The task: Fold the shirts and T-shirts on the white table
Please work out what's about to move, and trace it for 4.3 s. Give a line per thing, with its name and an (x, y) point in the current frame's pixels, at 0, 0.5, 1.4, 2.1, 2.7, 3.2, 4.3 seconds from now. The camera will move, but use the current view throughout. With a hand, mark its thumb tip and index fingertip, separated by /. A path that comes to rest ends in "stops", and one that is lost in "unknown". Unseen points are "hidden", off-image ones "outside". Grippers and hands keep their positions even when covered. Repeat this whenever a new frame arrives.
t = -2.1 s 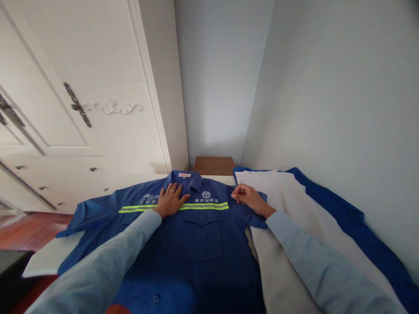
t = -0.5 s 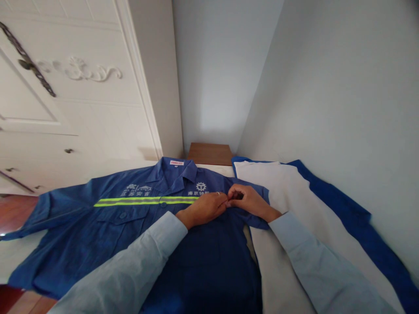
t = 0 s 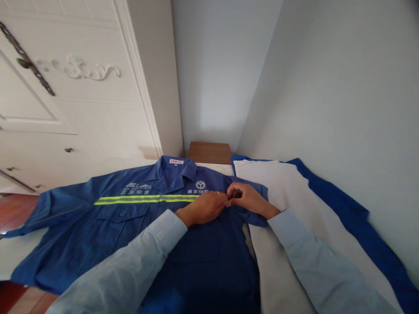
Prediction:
left hand: (226, 205)/(226, 207) (227, 209)/(224, 210) (227, 195)/(222, 202) (223, 189)/(225, 190) (222, 188)/(217, 186) (226, 200)/(226, 197) (228, 209)/(227, 213)
right hand: (225, 204)/(229, 198) (227, 206)/(228, 200) (226, 204)/(230, 198) (228, 197)/(229, 195) (228, 197)/(230, 196) (226, 203)/(230, 196) (229, 215)/(226, 200)

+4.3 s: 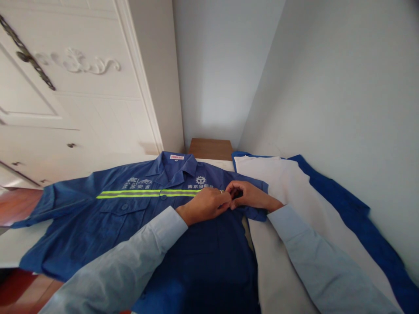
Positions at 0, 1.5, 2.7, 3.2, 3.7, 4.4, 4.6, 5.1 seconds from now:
left hand: (227, 204)/(226, 208) (229, 196)/(226, 197) (220, 187)/(225, 186) (220, 187)/(225, 182) (215, 179)/(221, 172) (218, 180)/(201, 156) (214, 181)/(207, 164) (225, 197)/(224, 184)
right hand: (229, 209)/(226, 196) (229, 199)/(229, 190) (230, 203)/(228, 192) (240, 180)/(241, 181) (255, 175)/(256, 176) (253, 176)/(258, 179) (252, 184)/(261, 184) (256, 186)/(260, 183)

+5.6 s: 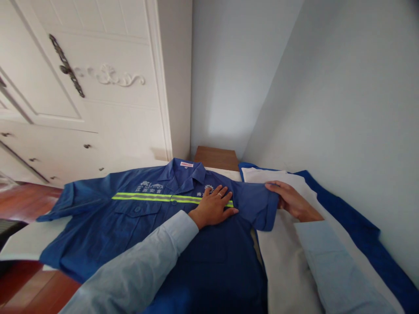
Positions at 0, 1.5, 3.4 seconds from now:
left hand: (238, 210)/(233, 194) (221, 195)/(224, 189) (69, 175)/(71, 178)
right hand: (263, 186)/(265, 187) (222, 194)/(226, 203) (219, 190)/(219, 189)

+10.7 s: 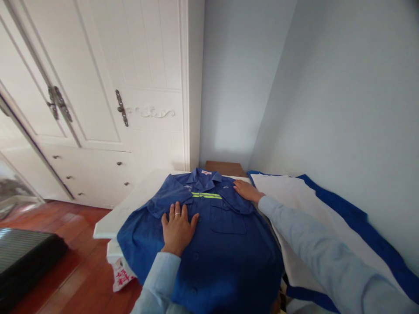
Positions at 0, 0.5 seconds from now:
right hand: (234, 187)/(232, 183) (212, 203)/(210, 193)

